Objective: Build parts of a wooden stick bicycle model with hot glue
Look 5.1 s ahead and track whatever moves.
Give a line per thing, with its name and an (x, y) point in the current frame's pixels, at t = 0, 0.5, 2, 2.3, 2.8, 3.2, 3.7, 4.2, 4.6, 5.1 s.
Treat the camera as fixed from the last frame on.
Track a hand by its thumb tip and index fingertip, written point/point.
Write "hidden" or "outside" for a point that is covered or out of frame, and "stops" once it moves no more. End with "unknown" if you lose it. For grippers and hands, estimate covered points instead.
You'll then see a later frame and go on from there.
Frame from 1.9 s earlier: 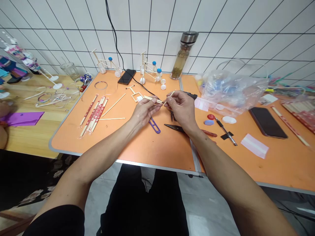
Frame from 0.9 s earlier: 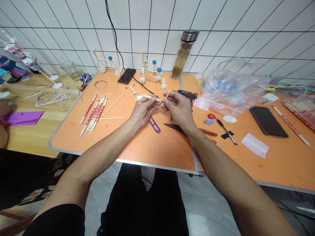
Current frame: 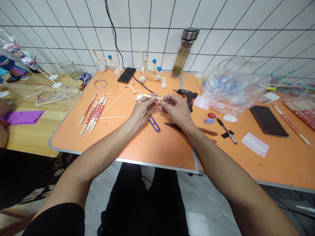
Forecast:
left hand: (157, 96)/(155, 95) (157, 97)/(156, 96) (159, 96)/(157, 96) (159, 96)/(157, 96) (160, 96)/(157, 97) (160, 96)/(158, 97) (162, 98)/(161, 98) stops
right hand: (158, 102)/(162, 103) (159, 99)/(163, 104) (159, 99)/(162, 104) (159, 99)/(162, 102) (159, 98)/(162, 103) (160, 99)/(163, 104) (163, 96)/(166, 101) stops

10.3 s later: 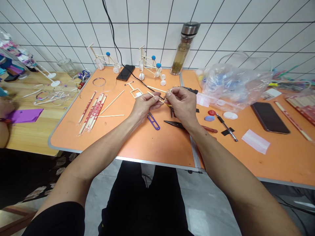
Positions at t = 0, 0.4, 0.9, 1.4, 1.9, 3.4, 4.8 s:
small wooden stick frame: (161, 96) (161, 96) (161, 95) (161, 95) (161, 96) (161, 96) (162, 103)
left hand: (161, 95)/(160, 94) (161, 94)/(160, 94) (161, 94)/(160, 94) (161, 94)/(160, 94) (162, 94)/(160, 94) (162, 95)/(160, 95) (158, 104)/(159, 106)
right hand: (164, 92)/(167, 97) (164, 91)/(168, 97) (165, 91)/(168, 97) (165, 91)/(168, 97) (164, 91)/(168, 96) (164, 92)/(168, 97) (155, 102)/(161, 106)

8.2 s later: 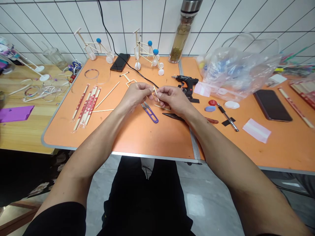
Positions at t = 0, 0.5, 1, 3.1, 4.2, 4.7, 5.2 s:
small wooden stick frame: (156, 92) (154, 93) (156, 91) hidden hidden (152, 63) (146, 87)
left hand: (156, 91)/(153, 94) (159, 91)/(154, 93) (156, 91)/(153, 94) (159, 97)/(160, 101) (158, 98)/(158, 102) (149, 87)/(149, 91) (150, 88)/(150, 88)

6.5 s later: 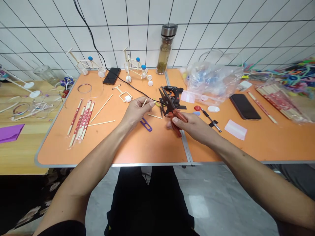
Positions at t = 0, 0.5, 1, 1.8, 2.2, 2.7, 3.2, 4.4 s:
red-handled pliers: (173, 111) (165, 107) (164, 106) (163, 108) (164, 110) (167, 110) (166, 109) (176, 128)
left hand: (160, 103)/(153, 106) (155, 103)/(152, 106) (154, 103)/(152, 105) (155, 105)/(152, 108) (156, 107)/(153, 110) (160, 107)/(156, 110) (162, 102)/(158, 109) (155, 99)/(151, 103)
right hand: (170, 117)/(170, 123) (161, 115)/(163, 120) (163, 115)/(160, 112) (162, 115)/(165, 118) (163, 117)/(169, 121) (167, 117)/(166, 120) (167, 116)/(167, 119) (163, 105)/(161, 100)

